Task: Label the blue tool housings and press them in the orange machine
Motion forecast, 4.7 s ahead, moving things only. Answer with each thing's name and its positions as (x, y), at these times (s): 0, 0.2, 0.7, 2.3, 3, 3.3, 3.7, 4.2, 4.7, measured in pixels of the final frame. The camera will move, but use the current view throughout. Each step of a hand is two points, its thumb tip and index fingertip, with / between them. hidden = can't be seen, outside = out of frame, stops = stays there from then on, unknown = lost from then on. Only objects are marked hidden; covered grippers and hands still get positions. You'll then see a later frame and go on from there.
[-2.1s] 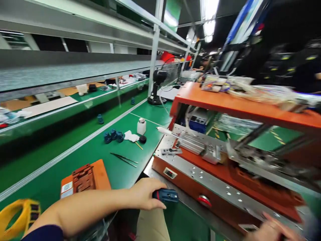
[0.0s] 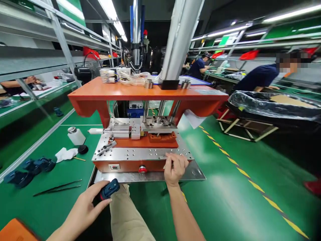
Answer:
blue tool housing: (109, 189) (109, 188) (118, 172) hidden hidden hidden hidden hidden hidden
blue tool housing: (58, 112) (58, 112) (58, 112) (58, 112) (58, 112) (58, 112) (58, 112) outside outside
left hand: (109, 199)/(109, 183) (108, 197)/(108, 181) (119, 182)/(120, 165) (102, 195)/(105, 175) unknown
right hand: (169, 157)/(166, 154) (171, 157)/(167, 155) (162, 134)/(159, 128) unknown

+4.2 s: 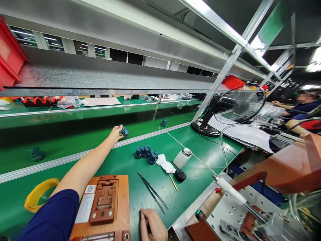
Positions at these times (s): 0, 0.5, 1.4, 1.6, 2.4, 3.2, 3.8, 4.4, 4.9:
blue tool housing: (124, 131) (108, 178) (105, 192) stops
black tweezers: (152, 191) (152, 191) (152, 191) (145, 188) (148, 188) (149, 188) (145, 176) (80, 176) (108, 175)
clear hinged jig cover: outside outside outside (99, 220) (103, 215) stops
left hand: (124, 126)/(124, 126) (108, 165)/(117, 171) outside (68, 220)/(87, 210) outside (70, 167)/(67, 170) (55, 189)/(59, 175) (50, 201)/(49, 203) (66, 180)/(61, 184)

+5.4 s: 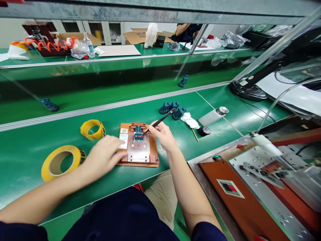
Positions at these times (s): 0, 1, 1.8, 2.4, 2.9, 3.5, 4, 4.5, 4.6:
blue tool housing: (138, 133) (138, 133) (138, 133) (138, 133) (138, 133) (138, 136) (146, 135) (155, 140) (154, 139)
black tweezers: (160, 121) (159, 121) (176, 126) (173, 139) stops
clear hinged jig cover: (138, 147) (138, 147) (139, 144) (140, 179) (139, 178) (138, 181) stops
left hand: (125, 150)/(124, 142) (141, 164)/(143, 146) (141, 148)/(136, 127) (136, 185)/(142, 177) (136, 176)/(144, 168) (136, 172)/(144, 166) (142, 123)/(144, 119) (153, 129)/(154, 123) (152, 129)/(154, 123)
right hand: (149, 127)/(150, 127) (149, 127)/(150, 127) (168, 129)/(168, 128) (155, 140)/(151, 135) (144, 139)/(138, 137) (136, 141)/(143, 135) (146, 147)/(150, 132) unknown

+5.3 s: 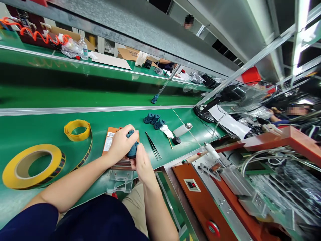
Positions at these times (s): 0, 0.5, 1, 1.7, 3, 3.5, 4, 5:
blue tool housing: (132, 145) (139, 144) (156, 148) (191, 185) (187, 192) (185, 191) (187, 192) (183, 191)
left hand: (138, 131)/(135, 138) (143, 130)/(144, 132) (159, 155)/(152, 138) (200, 195)/(190, 181) (188, 205)/(190, 192) (185, 202)/(189, 192) (186, 203)/(190, 192) (183, 200)/(184, 189)
right hand: (139, 145)/(131, 151) (136, 154)/(140, 141) (152, 159)/(162, 146) (206, 212)/(214, 202) outside outside outside outside

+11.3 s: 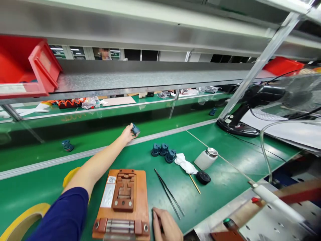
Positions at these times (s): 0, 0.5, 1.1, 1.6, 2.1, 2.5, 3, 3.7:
blue tool housing: (135, 130) (120, 175) (123, 186) stops
black tweezers: (169, 193) (169, 193) (169, 193) (169, 193) (162, 187) (163, 180) (101, 179) (117, 171)
yellow roll of labels: (24, 222) (24, 222) (24, 222) (24, 222) (24, 222) (26, 238) (5, 240) (20, 237)
clear hinged jig cover: (119, 237) (119, 237) (119, 237) (113, 231) (122, 206) stops
left hand: (136, 123)/(137, 126) (123, 156)/(131, 166) outside (83, 236)/(108, 218) (97, 182)/(100, 178) (90, 177)/(88, 175) (76, 190)/(73, 193) (91, 176)/(86, 179)
right hand: (155, 215)/(150, 212) (120, 191)/(125, 160) (122, 197)/(123, 173) (147, 174)/(146, 170) (166, 196)/(169, 190) (169, 193)/(171, 188) (103, 180)/(108, 174) (114, 173)/(118, 171)

